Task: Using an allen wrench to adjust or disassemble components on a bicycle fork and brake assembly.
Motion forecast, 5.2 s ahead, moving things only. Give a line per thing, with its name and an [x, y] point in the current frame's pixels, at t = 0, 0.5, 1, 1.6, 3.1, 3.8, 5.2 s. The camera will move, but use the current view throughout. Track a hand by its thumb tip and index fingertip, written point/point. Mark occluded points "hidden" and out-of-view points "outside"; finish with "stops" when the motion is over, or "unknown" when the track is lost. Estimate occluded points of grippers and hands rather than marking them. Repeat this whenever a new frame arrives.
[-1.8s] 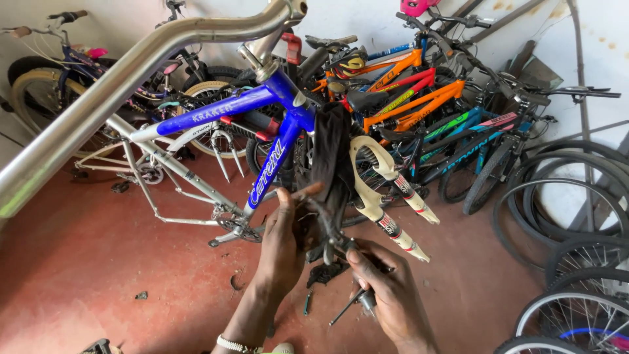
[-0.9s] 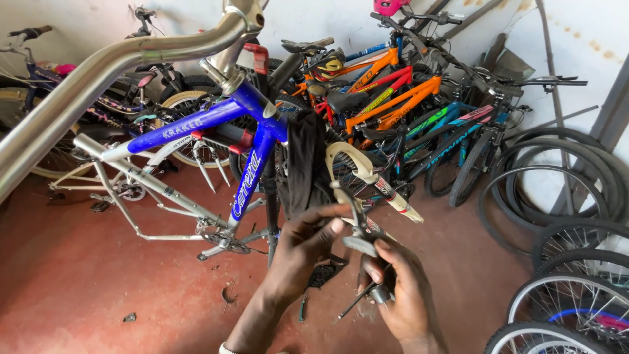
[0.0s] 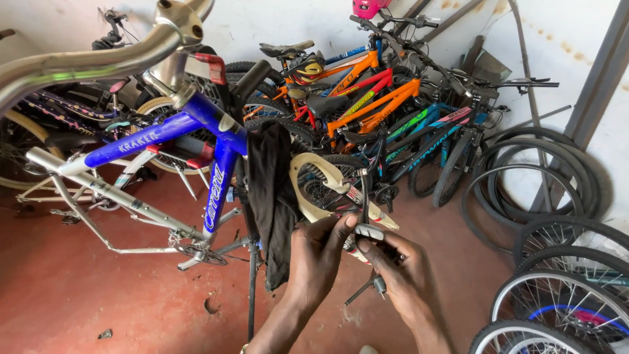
allen wrench: [360, 291] hidden hidden hidden hidden [368, 229] [349, 214]
black brake arm with pad: [365, 218] [395, 165] [379, 166] [363, 168] stops
black brake arm with pad: [380, 279] [394, 214] [377, 201] [361, 204] [362, 205] [368, 241] [333, 251]
black cloth: [271, 192] [285, 166] [278, 157] [270, 165] [266, 161] [255, 188] [255, 188]
left hand: [355, 220]/[355, 227] [291, 197]/[301, 212] [295, 179]/[276, 194] [294, 183]/[282, 191] [292, 183]/[283, 199] [362, 227]/[365, 240] [342, 246]/[347, 261]
right hand: [363, 248]/[358, 243] [386, 178]/[378, 183] [364, 167]/[370, 189] [353, 175]/[355, 185] [346, 175]/[354, 192] [362, 194]/[347, 213] [352, 225]/[330, 228]

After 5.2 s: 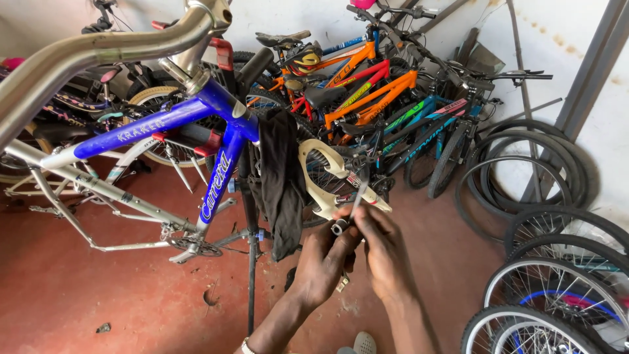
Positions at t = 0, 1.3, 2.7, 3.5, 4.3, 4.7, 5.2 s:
allen wrench: [358, 200] [412, 169] [350, 219] [380, 161] [379, 160] [368, 157] hidden
black brake arm with pad: [342, 236] [283, 215] [293, 229] [278, 240] [277, 241] [277, 240] [271, 240]
left hand: [350, 231]/[356, 246] [282, 191]/[299, 213] [274, 199]/[284, 225] [259, 218]/[269, 232] [259, 221]/[268, 233] [258, 220]/[268, 233] [254, 220]/[263, 233]
right hand: [362, 210]/[339, 214] [394, 188]/[392, 184] [310, 230]/[322, 221] [361, 171]/[362, 160] [359, 171]/[359, 164] [355, 165]/[362, 169] [377, 152]/[368, 178]

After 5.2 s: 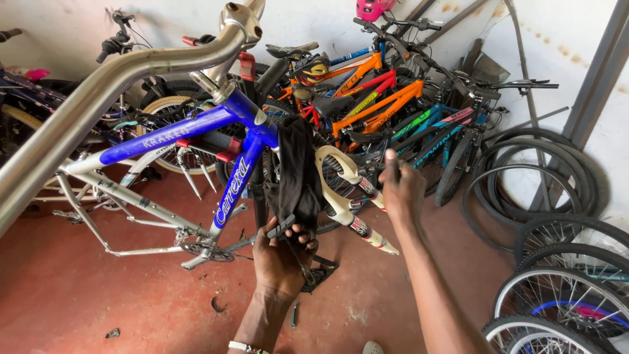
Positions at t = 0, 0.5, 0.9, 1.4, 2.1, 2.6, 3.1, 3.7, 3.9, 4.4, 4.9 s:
black brake arm with pad: [289, 241] [294, 237] [294, 237] [298, 244] [299, 243] [310, 219] [317, 181] [318, 186] stops
left hand: [273, 221]/[281, 234] [279, 217]/[291, 220] [277, 217]/[288, 220] [288, 229]/[296, 226] [287, 228]/[297, 224] [307, 200]/[313, 201] [313, 158]/[320, 142] [324, 176]/[311, 159] [322, 176]/[310, 157] stops
right hand: [392, 156]/[382, 183] [375, 160]/[382, 181] [397, 162]/[390, 167] [423, 147]/[410, 147] [404, 153]/[404, 155] [392, 154]/[400, 158] [394, 155]/[399, 156] [390, 157]/[400, 166] [388, 156]/[390, 148] [385, 151]/[387, 151] [392, 160]/[404, 148]

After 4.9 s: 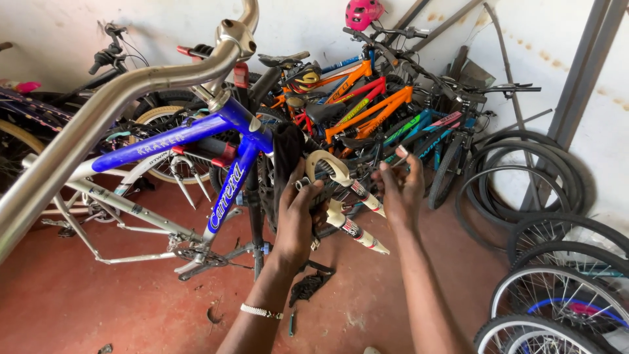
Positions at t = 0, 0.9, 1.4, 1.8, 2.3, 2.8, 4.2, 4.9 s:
allen wrench: [397, 160] [373, 174] [363, 174] [357, 188] [371, 153] [369, 146] [386, 174] [400, 194]
black brake arm with pad: [311, 195] [310, 198] [308, 199] [310, 198] [311, 200] [311, 199] [304, 178] [294, 186]
cream bicycle fork with handlebar: [338, 197] [338, 197] [335, 197] [336, 198] [338, 200] [335, 198] [345, 180] [341, 184]
black cloth: [287, 159] [287, 159] [287, 159] [287, 159] [287, 159] [287, 159] [296, 142] [281, 152]
left hand: [316, 184]/[303, 161] [317, 190]/[304, 160] [315, 190]/[301, 160] [317, 190]/[302, 162] [321, 194]/[306, 164] [319, 194]/[304, 166] [321, 161]/[306, 167] [316, 173]/[294, 171]
right hand: [384, 165]/[395, 153] [375, 171]/[369, 168] [367, 170]/[360, 168] [366, 177]/[363, 164] [374, 159]/[382, 153] [369, 156]/[368, 147] [402, 175]/[396, 171] [417, 216]/[418, 200]

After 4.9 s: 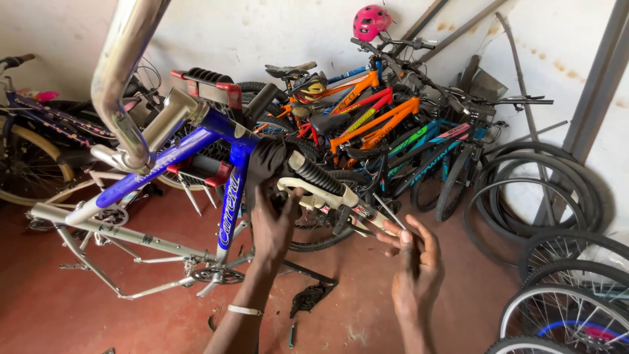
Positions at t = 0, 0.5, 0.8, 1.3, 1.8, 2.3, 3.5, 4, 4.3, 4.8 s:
allen wrench: [389, 212] [378, 241] [384, 271] [335, 243] hidden hidden [373, 199] [367, 197] [373, 197] [363, 192]
black brake arm with pad: [280, 202] [296, 217] [302, 219] [303, 216] [286, 221] [284, 211] [298, 212] stops
black cloth: [265, 167] [265, 185] [265, 183] [262, 181] [262, 181] [277, 168] [275, 166] [272, 168] stops
left hand: [302, 189]/[282, 186] [306, 208]/[305, 215] [309, 210]/[311, 209] [311, 202]/[308, 205] [300, 212]/[304, 232] [306, 206]/[304, 188] [305, 190]/[303, 193] [308, 178]/[286, 192] [308, 178]/[281, 196] [304, 178]/[277, 193]
right hand: [405, 237]/[408, 219] [394, 262]/[390, 251] [378, 264]/[373, 249] [331, 223]/[350, 213] [351, 194]/[365, 219] [357, 163]/[367, 198] [396, 213]/[390, 204] [389, 200]/[378, 200] [388, 210]/[372, 183] [377, 184]/[380, 190]

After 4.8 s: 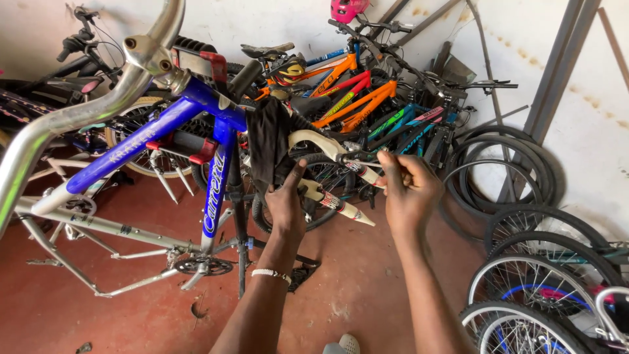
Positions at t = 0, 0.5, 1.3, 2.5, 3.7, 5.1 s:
allen wrench: [368, 163] [371, 164] [360, 140] [370, 143] [364, 152] [366, 147]
left hand: [306, 153]/[274, 172] [305, 152]/[273, 177] [304, 145]/[285, 175] [308, 149]/[283, 183] stops
right hand: [382, 155]/[384, 161] [397, 162]/[383, 159] [394, 112]/[381, 115] [394, 124]/[378, 134] [376, 132]/[371, 143] [389, 133]/[399, 163]

